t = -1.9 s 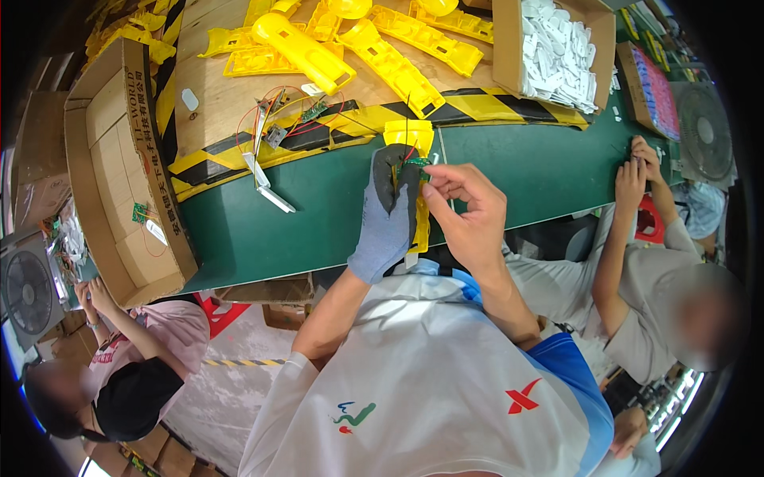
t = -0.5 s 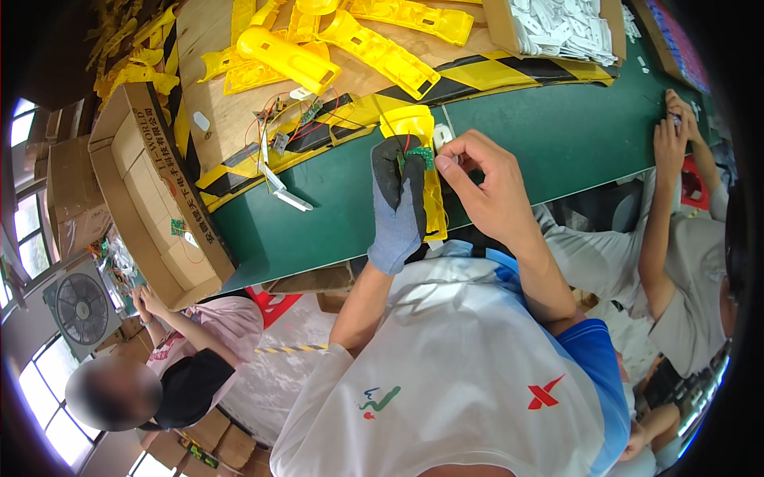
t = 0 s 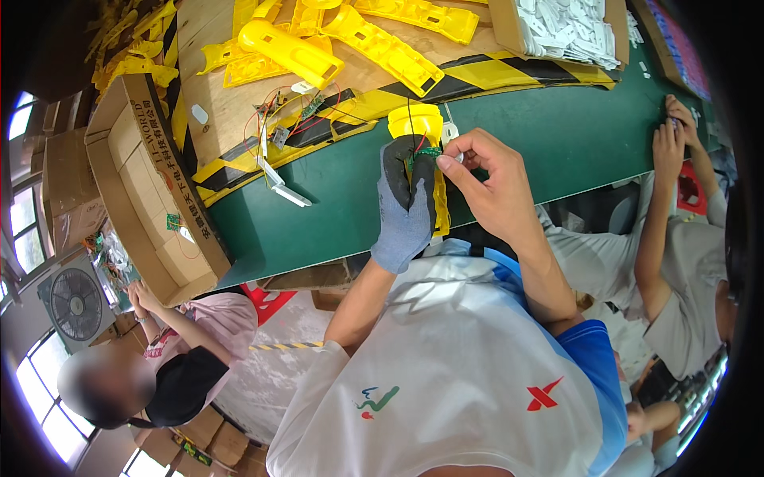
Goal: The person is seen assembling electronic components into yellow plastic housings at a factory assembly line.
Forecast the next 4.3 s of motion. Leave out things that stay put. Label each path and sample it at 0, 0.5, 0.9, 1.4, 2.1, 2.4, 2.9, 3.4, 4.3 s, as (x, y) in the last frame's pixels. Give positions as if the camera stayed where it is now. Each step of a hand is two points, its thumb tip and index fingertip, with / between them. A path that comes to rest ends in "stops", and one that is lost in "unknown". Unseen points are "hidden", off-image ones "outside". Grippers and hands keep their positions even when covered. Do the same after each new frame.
yellow plastic housing: (427, 168) (423, 165) (428, 155) (433, 146) (439, 157) (439, 159) (443, 165) (438, 164) (614, 122)
green circuit board with wires: (425, 155) (426, 151) (439, 152) (448, 144) (447, 147) (444, 147) (438, 141) (436, 141) (616, 116)
small white plastic cover: (450, 137) (469, 151) (463, 157) (458, 142) (459, 148) (456, 149) (454, 145) (450, 144) hidden
left hand: (424, 162)/(416, 143) (422, 159)/(414, 141) (432, 163)/(422, 140) (441, 153)/(432, 128) (446, 156)/(438, 137) (442, 154)/(439, 136) (438, 148)/(436, 130) (441, 147)/(434, 130) (402, 204)/(385, 160)
right hand: (444, 162)/(451, 158) (461, 168)/(456, 153) (462, 172)/(460, 141) (461, 166)/(452, 127) (462, 168)/(456, 133) (456, 169)/(453, 132) (457, 165)/(455, 127) (458, 163)/(453, 122) (602, 141)/(623, 126)

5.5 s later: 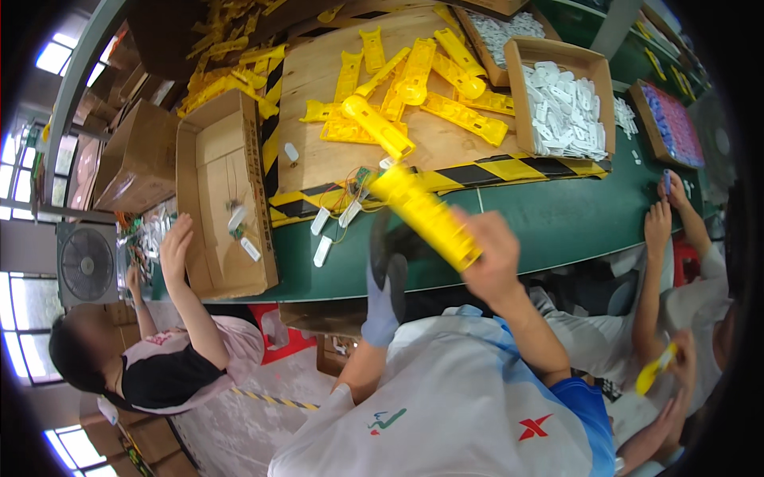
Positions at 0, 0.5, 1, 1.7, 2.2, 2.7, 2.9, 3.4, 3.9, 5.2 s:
yellow plastic housing: (426, 217) (336, 262) (353, 210) (351, 200) (412, 128) (325, 91) (334, 97) (400, 85) (418, 106) (431, 181)
green circuit board with wires: (362, 176) (394, 174) (430, 159) (457, 102) (467, 123) (380, 111) (390, 119) (436, 127) (451, 140) (448, 155)
green circuit board with wires: hidden (368, 175) (384, 181) (401, 145) (461, 159) (441, 155) stops
left hand: (387, 250)/(382, 227) (356, 264)/(347, 244) (388, 225)/(361, 205) (376, 210)/(351, 194) (434, 164)/(409, 139) (371, 113)/(336, 90) (384, 126)/(344, 98) (429, 127)/(409, 96) (451, 148)/(424, 121) (453, 199)/(437, 169)
right hand: (458, 243)/(452, 215) (405, 184)/(400, 168) (437, 168)/(440, 161) (465, 107)/(463, 99) (483, 125)/(481, 119) (474, 180)/(452, 149) (467, 131)/(451, 87) (453, 131)/(458, 110) (476, 147)/(478, 117) (475, 161)/(471, 148)

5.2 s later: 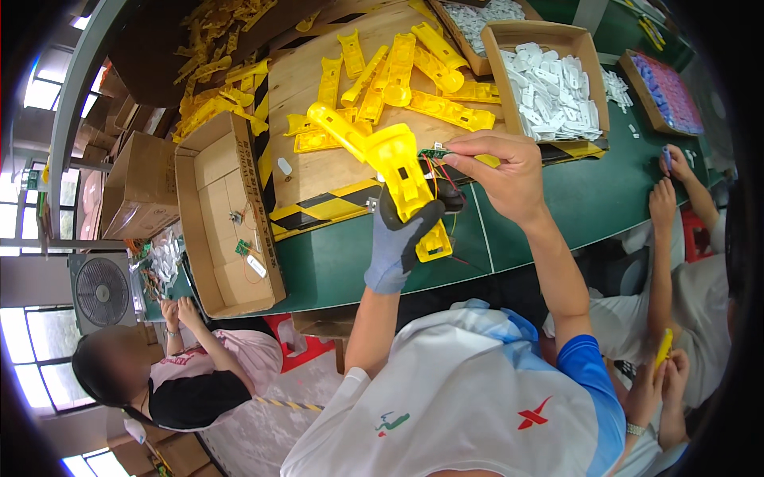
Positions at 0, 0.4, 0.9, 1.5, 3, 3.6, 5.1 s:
yellow plastic housing: (408, 188) (410, 198) (370, 193) (355, 177) (383, 197) (363, 198) (437, 208)
green circuit board with wires: (434, 153) (450, 164) (440, 177) (431, 170) (433, 181) (436, 196) (436, 193)
left hand: (438, 201)/(419, 172) (453, 222)/(437, 198) (407, 206)/(373, 179) (420, 192)/(385, 172) (421, 210)/(394, 189) (422, 214)/(388, 188) (426, 202)/(433, 193)
right hand: (454, 161)/(449, 148) (466, 169)/(463, 153) (460, 177)/(453, 164) (448, 201)/(451, 182) (456, 188)/(466, 172) (449, 201)/(444, 190) (450, 193)/(447, 189)

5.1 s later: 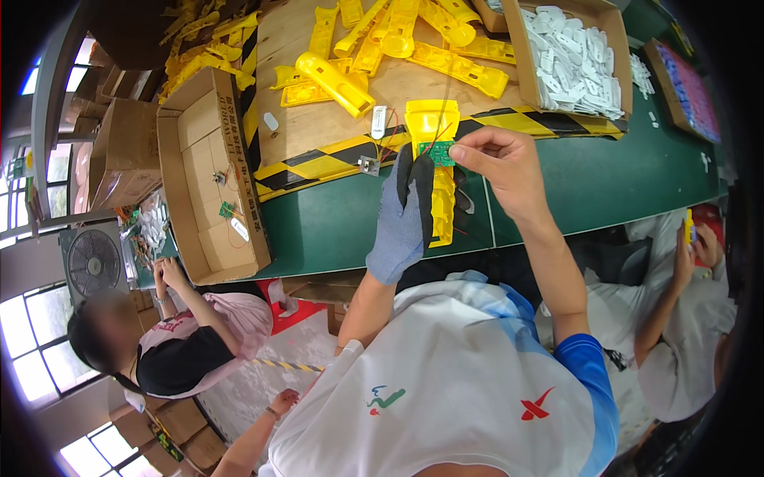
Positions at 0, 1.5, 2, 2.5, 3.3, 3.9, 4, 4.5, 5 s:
yellow plastic housing: (437, 171) (445, 152) (451, 140) (453, 132) (441, 125) (448, 133) (447, 132) (447, 134) (454, 137)
green circuit board with wires: (437, 153) (443, 133) (451, 120) (460, 142) (449, 119) (455, 124) (454, 123) (452, 122) (460, 127)
small white plastic cover: hidden (567, 70) (489, 147) (488, 153) (475, 120) (470, 127) (469, 126) (467, 130) (473, 133)
left hand: (425, 163)/(433, 153) (440, 138)/(431, 111) (445, 131)/(443, 107) (438, 160)/(438, 117) (441, 135)/(434, 102) (452, 141)/(445, 116) (454, 142)/(446, 119) (454, 141)/(449, 121) (458, 142)/(455, 126)
right hand: (454, 154)/(450, 149) (562, 77)/(566, 71) (493, 147)/(481, 149) (510, 144)/(508, 162) (464, 135)/(455, 108) (465, 146)/(464, 114) (466, 148)/(465, 122) stops

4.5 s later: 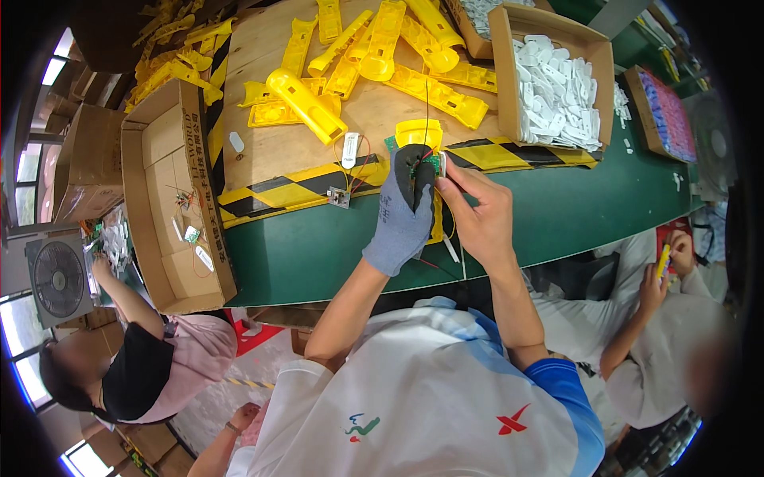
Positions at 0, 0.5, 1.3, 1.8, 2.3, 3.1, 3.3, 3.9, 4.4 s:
yellow plastic housing: (426, 176) (433, 178) (443, 195) (455, 198) (594, 189) (584, 201) (584, 201) hidden hidden
green circuit board with wires: (432, 163) (440, 168) (449, 182) (459, 187) (595, 188) (588, 203) (588, 203) hidden hidden
small white plastic cover: (443, 165) (449, 168) (454, 177) hidden hidden hidden hidden hidden hidden
yellow plastic housing: (306, 106) (306, 106) (306, 106) (306, 106) (301, 103) (297, 172) (304, 148) (354, 144) (339, 136)
green circuit board with wires: (392, 142) (392, 142) (392, 142) (392, 142) (392, 142) (388, 134) (396, 146) (422, 177) (440, 188)
left hand: (428, 176)/(425, 154) (433, 176)/(430, 159) (441, 187)/(441, 168) (471, 200)/(463, 161) (341, 117)/(290, 89) (323, 202)/(319, 158) (346, 175)/(338, 158) (408, 195)/(383, 165) (417, 190)/(389, 159)
right hand: (442, 183)/(445, 157) (446, 185)/(447, 158) (454, 195)/(456, 171) (467, 217)/(478, 170) (586, 199)/(608, 180) (397, 140)/(397, 129) (419, 150)/(416, 136) (443, 182)/(439, 141) (455, 178)/(450, 144)

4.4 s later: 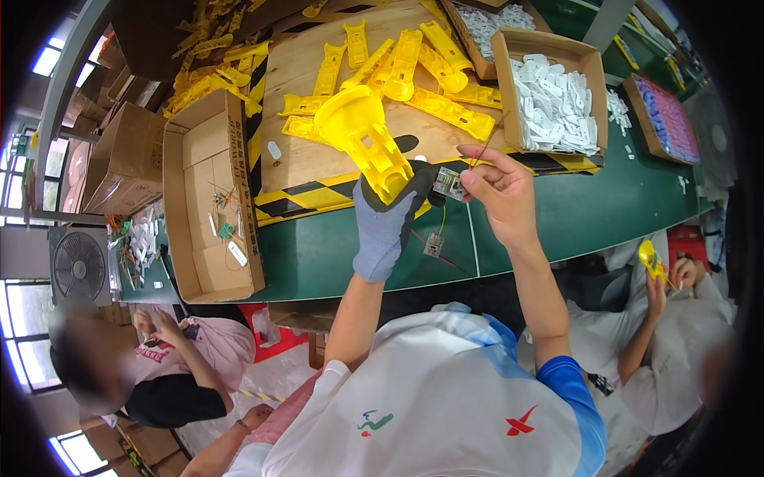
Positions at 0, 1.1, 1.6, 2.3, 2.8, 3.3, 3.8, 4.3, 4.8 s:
yellow plastic housing: (366, 143) (413, 167) (380, 156) (446, 163) (443, 168) (442, 183) (436, 193) (439, 192) (443, 175)
green circuit board with wires: (450, 184) (458, 195) (451, 181) (451, 158) (449, 164) (443, 168) (438, 177) (438, 172) (449, 178)
small white plastic cover: hidden hidden hidden hidden hidden hidden hidden (563, 141) (475, 177)
left hand: (431, 187)/(408, 163) (446, 221)/(424, 181) (439, 193)/(419, 174) (418, 168)/(441, 156) (430, 171)/(439, 160) (430, 175)/(434, 169) (438, 184)/(438, 178) (440, 177)/(425, 155) (435, 185)/(431, 165)
right hand: (463, 175)/(458, 149) (473, 184)/(468, 180) (467, 185)/(462, 172) (467, 161)/(463, 151) (462, 167)/(460, 158) (456, 173)/(457, 167) (467, 174)/(465, 176) (553, 139)/(551, 129) (476, 177)/(468, 176)

